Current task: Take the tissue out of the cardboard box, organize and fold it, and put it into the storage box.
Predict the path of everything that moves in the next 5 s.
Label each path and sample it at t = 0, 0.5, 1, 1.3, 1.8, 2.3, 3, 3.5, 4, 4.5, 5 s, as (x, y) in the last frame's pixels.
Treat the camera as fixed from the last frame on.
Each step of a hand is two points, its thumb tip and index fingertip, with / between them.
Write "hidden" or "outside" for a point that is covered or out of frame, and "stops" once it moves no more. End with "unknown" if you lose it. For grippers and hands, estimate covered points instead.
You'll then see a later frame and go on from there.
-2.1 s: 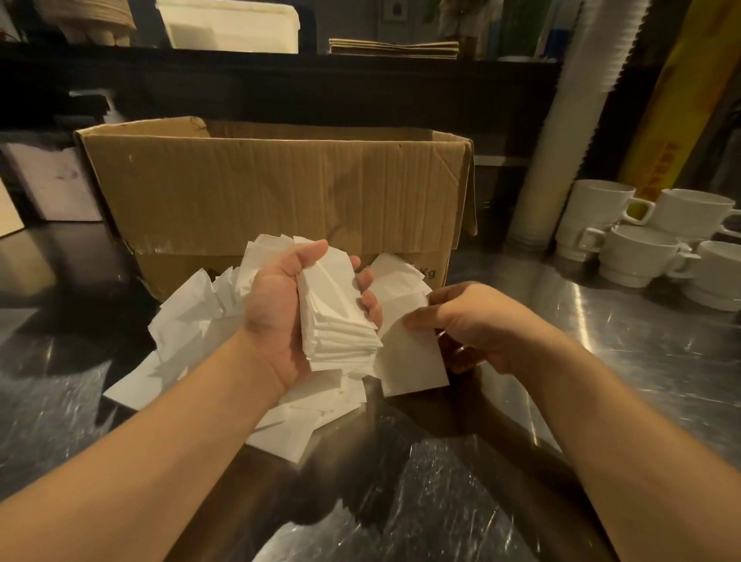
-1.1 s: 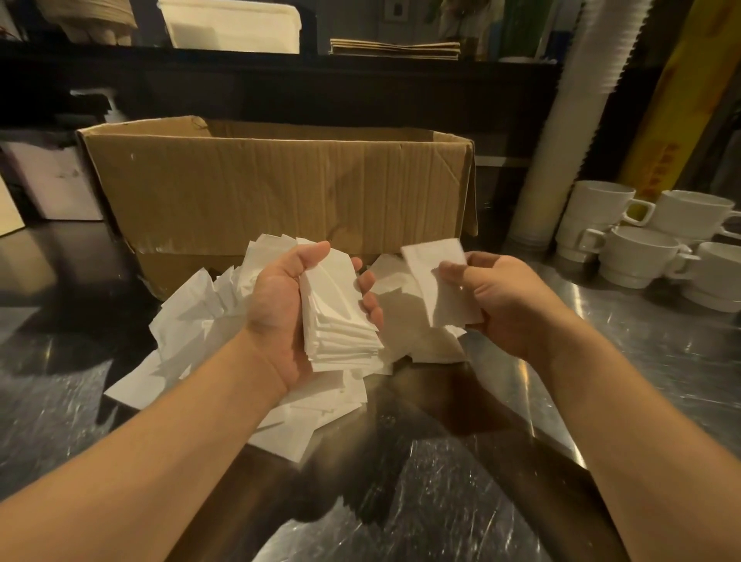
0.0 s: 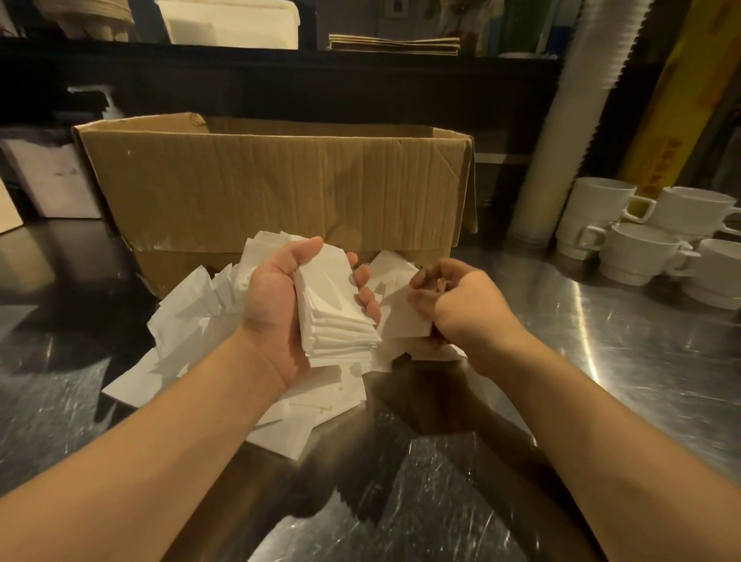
stack of folded white tissues: (336, 308) (329, 301) (330, 302) (331, 304) (332, 305) (345, 319) (354, 338) (356, 339) (366, 342) (487, 358) (495, 376)
white tissue: (403, 304) (397, 289) (399, 295) (397, 291) (410, 286) (386, 330) (374, 322) (381, 314) hidden hidden hidden
left hand: (333, 245)/(367, 257) (319, 238)/(356, 247) (324, 241)/(360, 251) (324, 243)/(362, 251) (328, 246)/(362, 256) (366, 264)/(403, 278) (366, 254)/(405, 272) (370, 251)/(415, 285) (373, 245)/(434, 307) (466, 385)/(470, 317) (482, 397)/(464, 291)
right hand: (411, 292)/(412, 285) (413, 283)/(414, 274) (381, 309)/(392, 306) (365, 315)/(383, 308) (422, 269)/(418, 270) (408, 284)/(396, 293) (367, 295)/(369, 270) (384, 276)/(391, 270) (389, 324)/(377, 287) (493, 376)/(506, 327) (495, 405)/(501, 325)

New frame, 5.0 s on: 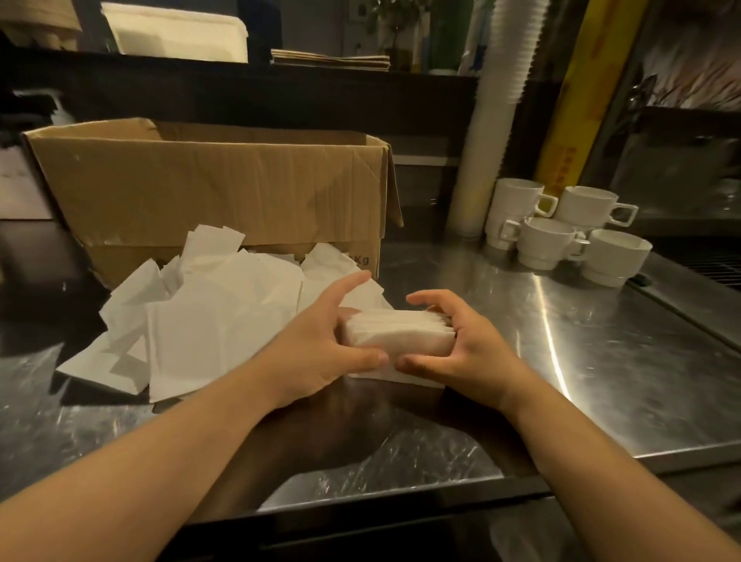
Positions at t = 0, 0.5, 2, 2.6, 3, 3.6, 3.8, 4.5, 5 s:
stack of folded white tissues: (399, 341) (385, 340) (384, 333) (387, 337) (397, 333) (411, 309) (399, 317) (409, 342) (404, 338)
left hand: (389, 357)/(377, 273) (379, 355)/(370, 278) (379, 356)/(372, 285) (380, 355)/(370, 281) (389, 351)/(386, 318) (402, 346)/(386, 314) (397, 343)/(380, 275) (393, 359)/(396, 322) (397, 358)/(393, 306)
right hand: (398, 362)/(407, 300) (406, 357)/(418, 293) (413, 336)/(420, 321) (411, 342)/(412, 323) (411, 348)/(415, 317) (423, 302)/(417, 274) (389, 319)/(383, 277) (416, 364)/(412, 325) (424, 346)/(420, 316)

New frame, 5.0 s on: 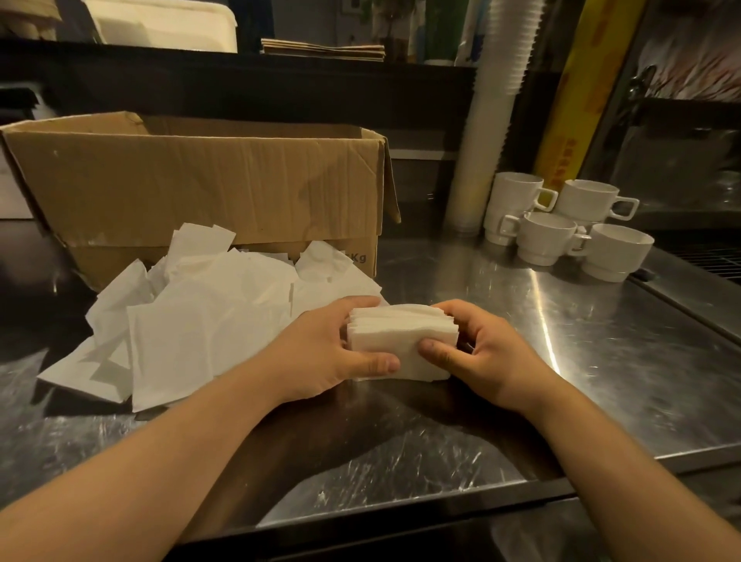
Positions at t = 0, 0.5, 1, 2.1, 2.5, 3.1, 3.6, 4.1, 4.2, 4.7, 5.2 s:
stack of folded white tissues: (402, 340) (405, 348) (408, 346) (404, 349) (404, 348) (400, 348) (400, 345) (396, 347) (396, 343) (367, 266) (282, 45)
left hand: (395, 360)/(390, 305) (395, 365)/(397, 340) (392, 365)/(395, 319) (387, 366)/(395, 324) (389, 365)/(394, 321) (393, 362)/(394, 322) (396, 354)/(396, 326) (384, 357)/(385, 332) (384, 354)/(384, 329) (356, 272)/(355, 276) (265, 42)/(280, 89)
right hand: (423, 347)/(419, 316) (415, 370)/(410, 308) (421, 360)/(417, 287) (441, 314)/(429, 325) (442, 304)/(430, 313) (418, 342)/(412, 310) (410, 354)/(409, 306) (413, 364)/(408, 334) (414, 359)/(409, 330) (390, 267)/(383, 248) (309, 29)/(314, 53)

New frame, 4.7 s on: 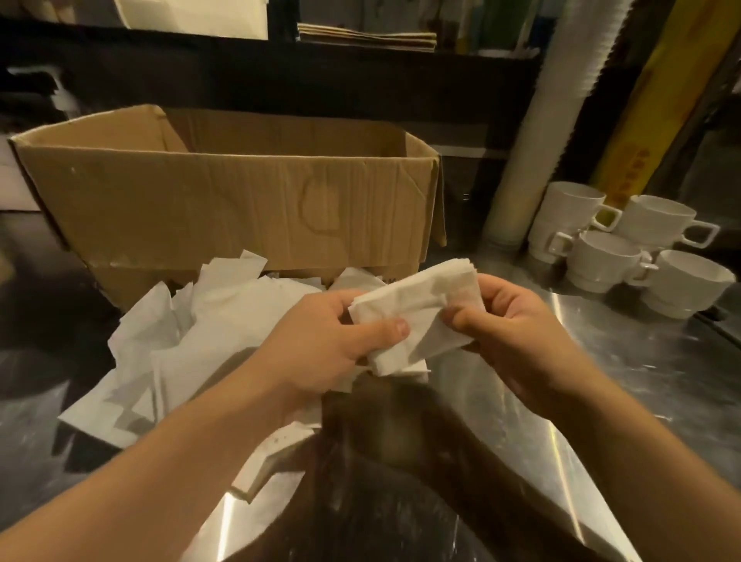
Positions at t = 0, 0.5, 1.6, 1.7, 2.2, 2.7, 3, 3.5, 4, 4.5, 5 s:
stack of folded white tissues: (417, 315) (327, 22) outside outside outside outside outside outside outside outside hidden
left hand: (404, 322)/(400, 319) (317, 50)/(325, 99) outside outside outside outside outside outside outside outside (176, 93)/(191, 95)
right hand: (441, 314)/(434, 290) (369, 30)/(368, 55) outside outside outside outside/(214, 6) (211, 11)/(223, 16) outside outside outside (258, 76)/(258, 108)

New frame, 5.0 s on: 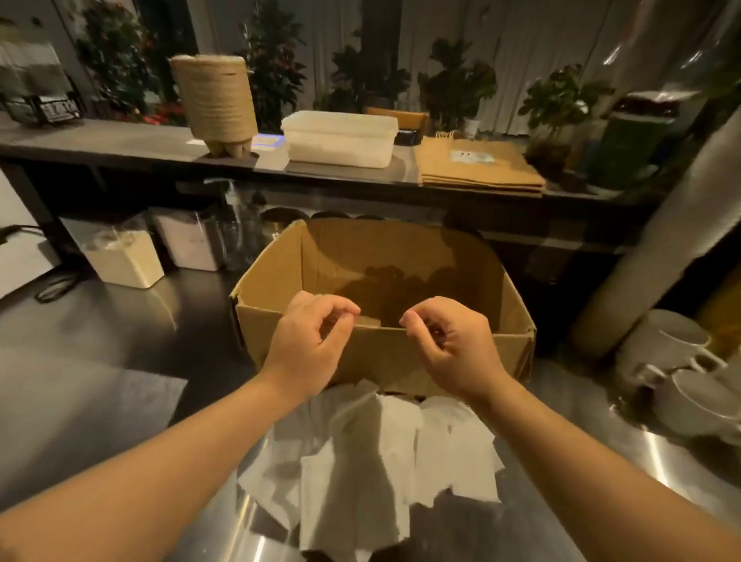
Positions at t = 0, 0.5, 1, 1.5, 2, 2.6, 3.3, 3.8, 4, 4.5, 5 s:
folded white tissue: hidden (359, 413) (351, 416) (404, 428) (433, 434) (435, 435) (370, 428) (362, 426) (365, 430) (386, 469) (401, 469)
wrinkled white tissue: hidden hidden hidden hidden hidden hidden (396, 471) (419, 460) (416, 452) (411, 460) hidden
left hand: (346, 308)/(356, 311) (366, 404)/(358, 385) (348, 417)/(343, 409) (387, 409)/(391, 409) (422, 444)/(419, 417) (426, 437)/(426, 437) (375, 405)/(376, 410) (353, 399)/(349, 388) (362, 402)/(376, 389) (400, 418)/(438, 433) (415, 436)/(442, 444)
right hand: (406, 310)/(400, 322) (402, 418)/(405, 416) (397, 447)/(400, 433) (409, 436)/(423, 402) (452, 422)/(442, 406) (449, 416)/(444, 409) (367, 497)/(391, 459) (427, 437)/(421, 442) (429, 443)/(422, 442) (420, 444)/(414, 446) (423, 433)/(436, 423)

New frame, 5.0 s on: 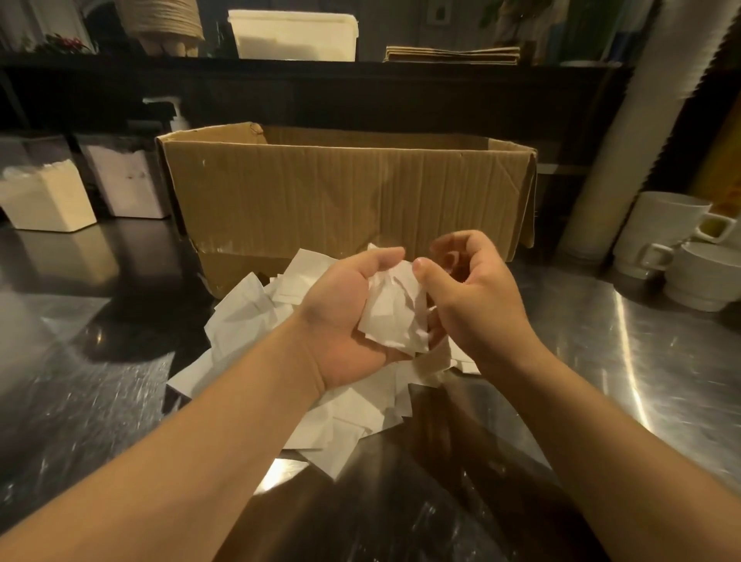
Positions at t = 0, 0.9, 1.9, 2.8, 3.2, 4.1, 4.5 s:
folded white tissue: (390, 304) (358, 291) (363, 293) (363, 288) (368, 302) (385, 314) (368, 294)
white tissue: hidden (443, 315) (450, 321) (449, 256) (399, 295) hidden hidden
unfolded white tissue: hidden hidden hidden (478, 362) (478, 362) (478, 362) (464, 322)
left hand: (405, 258)/(440, 276) (362, 247)/(393, 270) (366, 245)/(400, 271) (386, 254)/(396, 263) (396, 253)/(436, 276) (400, 261)/(434, 282) (379, 255)/(406, 271)
right hand: (414, 256)/(429, 246) (443, 279)/(446, 277) (446, 267)/(446, 266) (476, 235)/(477, 240) (420, 260)/(430, 262) (388, 287)/(384, 281) (466, 262)/(495, 254)

